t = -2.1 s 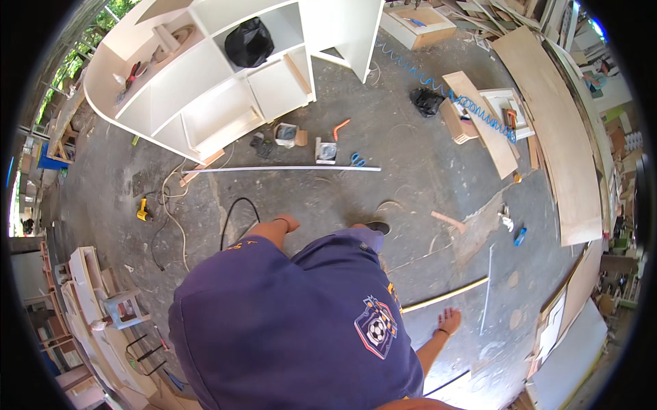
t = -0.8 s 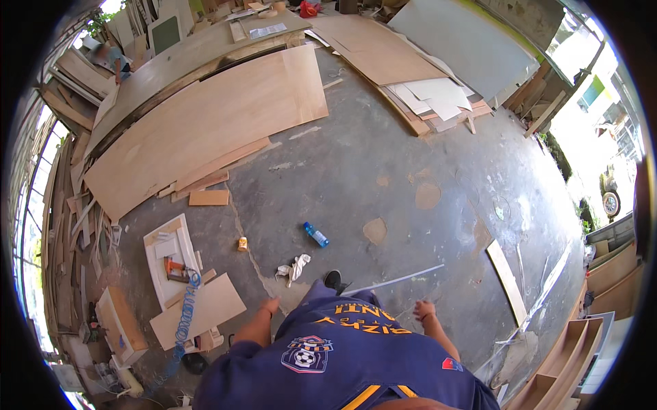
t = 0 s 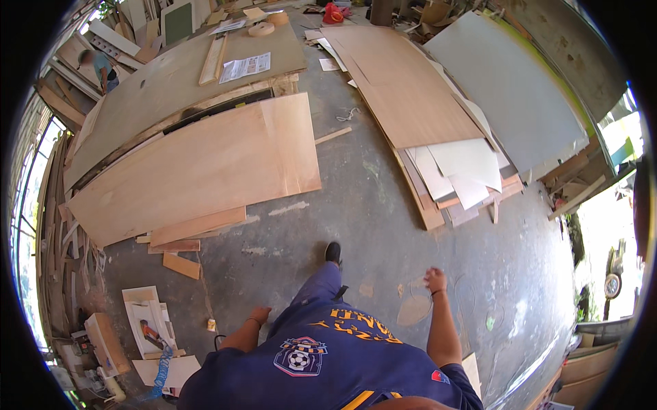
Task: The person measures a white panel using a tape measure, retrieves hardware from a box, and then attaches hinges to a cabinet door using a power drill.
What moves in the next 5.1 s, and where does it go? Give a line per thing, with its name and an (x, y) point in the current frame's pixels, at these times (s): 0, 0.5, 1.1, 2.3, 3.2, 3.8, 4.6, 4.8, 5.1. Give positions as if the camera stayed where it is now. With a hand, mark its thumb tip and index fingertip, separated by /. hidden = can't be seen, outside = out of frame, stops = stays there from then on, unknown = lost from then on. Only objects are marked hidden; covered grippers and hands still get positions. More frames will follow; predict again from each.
left hand: (271, 309)/(270, 309) (331, 157)/(327, 164) (358, 48)/(359, 56) outside outside outside outside outside outside
right hand: (428, 268)/(428, 266) (410, 230)/(409, 234) (406, 85)/(408, 89) (329, 19)/(331, 21) (324, 22)/(326, 24) (322, 19)/(325, 21) (355, 8)/(355, 11) (362, 9)/(362, 11) (371, 11)/(371, 14)

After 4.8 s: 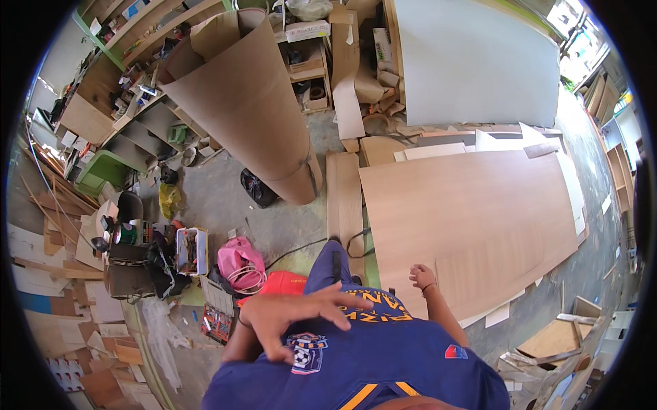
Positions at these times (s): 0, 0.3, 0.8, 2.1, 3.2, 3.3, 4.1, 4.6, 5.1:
clear hinge packet with orange stripe: hidden hidden hidden hidden outside outside (322, 14) (322, 18) (301, 16)
clear hinge packet with orange stripe: hidden hidden hidden hidden outside outside outside (307, 1) (289, 1)
left hand: (294, 363)/(347, 336) (284, 203)/(344, 172) (339, 106)/(342, 98) (312, 148)/(310, 152) (288, 114)/(288, 121) (290, 118)/(289, 124) (293, 112)/(293, 120) (301, 114)/(302, 123) (296, 102)/(302, 109)
right hand: (410, 269)/(410, 267) (402, 237)/(403, 238) (411, 184)/(412, 187) (309, 16)/(314, 6) (304, 10)/(300, 11) (305, 8)/(302, 10) (321, 11)/(324, 11) (315, 12)/(319, 10) (285, 8)/(286, 7)

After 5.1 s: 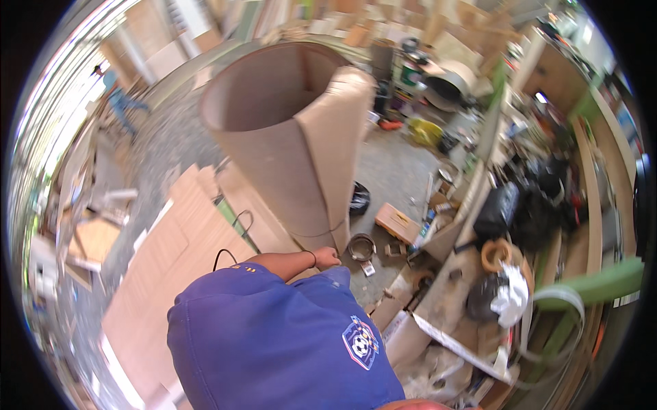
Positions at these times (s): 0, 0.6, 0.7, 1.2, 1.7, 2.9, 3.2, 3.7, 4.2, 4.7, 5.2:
clear hinge packet with orange stripe: (437, 375) (445, 291) (445, 269) (323, 255) (299, 246) (169, 256) (173, 285) (169, 288) (125, 269) (128, 256) (141, 274)
clear hinge packet with orange stripe: (470, 375) (469, 286) (465, 263) (314, 228) (279, 217) (311, 245) (325, 244) (236, 235) (180, 214) (163, 190) (154, 175)
left hand: (339, 263)/(331, 263) (354, 262)/(354, 249) (355, 266)/(358, 244) (326, 273)/(336, 232) (309, 246)/(317, 228) (165, 257)/(175, 249) (168, 285)/(175, 280) (169, 292)/(174, 287) (131, 271)/(135, 269) (128, 257)/(134, 259) (145, 273)/(151, 279)
right hand: (491, 371)/(494, 376) (510, 282)/(514, 287) (494, 266)/(499, 272) (348, 215)/(357, 225) (312, 206)/(316, 207) (329, 225)/(316, 232) (344, 224)/(331, 231) (255, 217)/(252, 224) (197, 200)/(196, 203) (246, 209)/(252, 210) (161, 175)/(164, 176)

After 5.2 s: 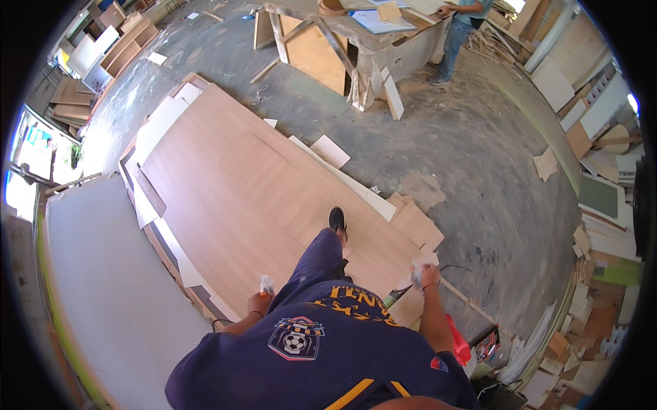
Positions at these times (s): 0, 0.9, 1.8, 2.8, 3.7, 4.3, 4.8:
clear hinge packet with orange stripe: (267, 286) (292, 197) (226, 91) hidden (195, 28) (187, 40) (194, 13)
clear hinge packet with orange stripe: (422, 270) hidden (310, 55) hidden (242, 9) outside outside
left hand: (271, 291)/(268, 297) (301, 193)/(301, 205) (225, 87)/(228, 92) (218, 39)/(217, 44) (196, 25)/(195, 30) (190, 37)/(190, 41) (194, 11)/(194, 14)
right hand: (423, 264)/(422, 266) (415, 165)/(418, 169) (308, 51)/(310, 53) (277, 42)/(280, 46) (243, 6)/(245, 8) outside outside

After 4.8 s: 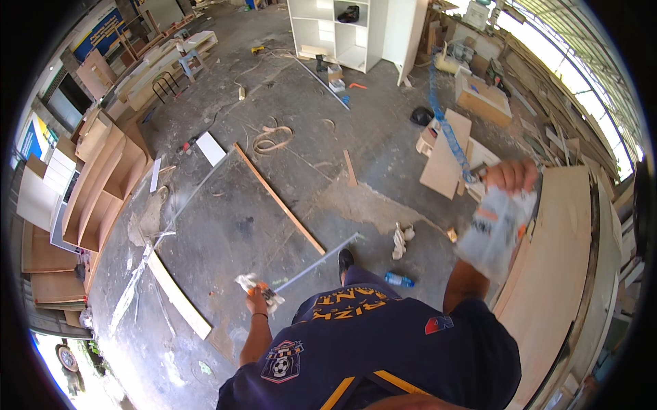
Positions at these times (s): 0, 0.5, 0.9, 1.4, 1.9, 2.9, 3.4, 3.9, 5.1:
clear hinge packet with orange stripe: (260, 291) (256, 266) (230, 159) (231, 133) (221, 110) (228, 60) (267, 44) hidden (291, 46)
clear hinge packet with orange stripe: (496, 231) (382, 85) (329, 37) (305, 24) (282, 13) (272, 11) (257, 29) (245, 35) (246, 28)
left hand: (257, 285)/(259, 289) (266, 265)/(264, 274) (229, 152)/(229, 161) (237, 135)/(235, 139) (226, 107)/(226, 112) (231, 61)/(230, 65) (266, 44)/(271, 41) (290, 44)/(294, 44) (296, 45)/(297, 47)
right hand: (536, 178)/(533, 180) (398, 48)/(391, 45) (346, 13)/(339, 12) (311, 12)/(308, 11) (288, 5)/(286, 5) (284, 5)/(282, 6) (274, 25)/(273, 24) (261, 35)/(262, 36) (259, 28)/(260, 29)

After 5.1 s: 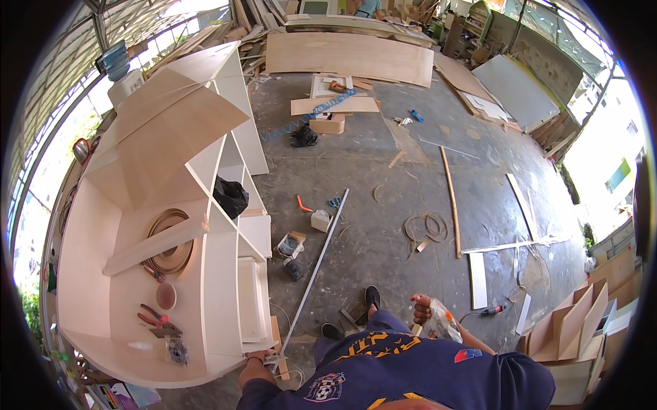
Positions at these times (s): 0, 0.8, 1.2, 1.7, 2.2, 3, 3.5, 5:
clear hinge packet with orange stripe: (273, 360) (278, 358) (275, 363) (276, 362) (276, 366) (278, 296) (270, 284) (262, 254)
clear hinge packet with orange stripe: (442, 321) (445, 322) (445, 324) (444, 326) (442, 318) (442, 288) (427, 241) (413, 227)
left hand: (269, 349)/(265, 353) (271, 353)/(270, 354) (269, 353)/(267, 353) (266, 349)/(266, 352) (267, 357)/(261, 357) (278, 284)/(280, 287) (270, 272)/(247, 275) (261, 241)/(237, 231)
right hand: (418, 298)/(414, 299) (425, 297)/(420, 300) (422, 298)/(418, 300) (421, 301)/(417, 303) (418, 297)/(413, 300) (422, 266)/(416, 268) (405, 219)/(401, 221) (394, 210)/(388, 211)

